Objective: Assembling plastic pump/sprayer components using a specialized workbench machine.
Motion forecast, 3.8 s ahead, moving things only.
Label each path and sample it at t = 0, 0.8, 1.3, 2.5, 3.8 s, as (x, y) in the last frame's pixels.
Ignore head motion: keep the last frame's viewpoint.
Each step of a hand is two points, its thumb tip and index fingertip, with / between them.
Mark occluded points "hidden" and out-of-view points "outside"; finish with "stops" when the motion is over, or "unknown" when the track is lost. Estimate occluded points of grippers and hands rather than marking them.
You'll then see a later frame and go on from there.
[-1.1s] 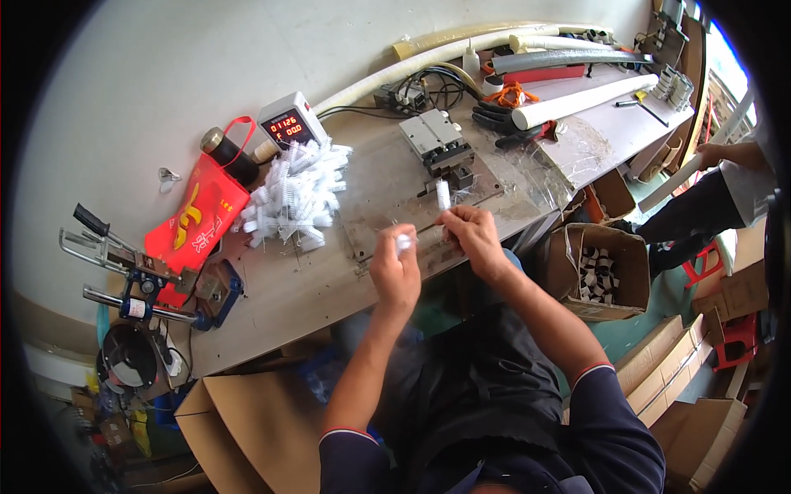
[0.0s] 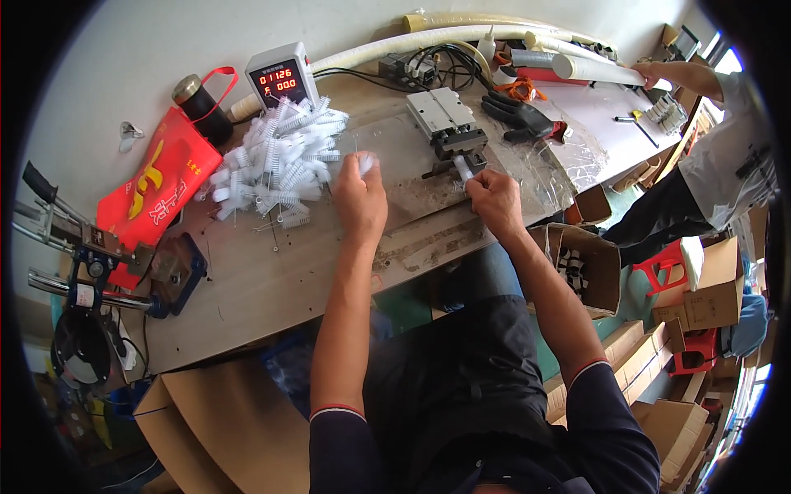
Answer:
small white bristle brush on wire stem: (463, 169) (469, 171) hidden (384, 134) (462, 162)
small white bristle brush on wire stem: (366, 163) (422, 177) (439, 182) (459, 170) hidden
left hand: (373, 164)/(369, 161) (424, 178)/(420, 170) (427, 184)/(439, 169) (386, 162)/(384, 158) (429, 177)/(432, 171)

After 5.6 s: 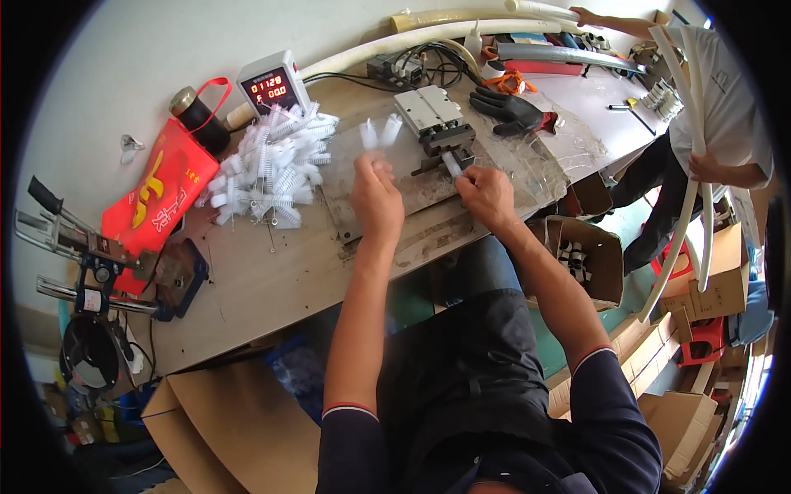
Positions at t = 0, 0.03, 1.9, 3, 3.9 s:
small white bristle brush on wire stem: (392, 130) (392, 130) (413, 162) hidden hidden
small white bristle brush on wire stem: (368, 136) (368, 136) (391, 156) hidden hidden
small white bristle brush on wire stem: (451, 165) (451, 165) (382, 154) hidden hidden
left hand: (377, 163)/(378, 157) (377, 163)/(379, 158) (390, 195)/(399, 194) (219, 323)/(203, 309) (251, 195)/(243, 180)
right hand: (462, 180)/(465, 187) (462, 180)/(465, 187) (462, 168)/(462, 167) stops

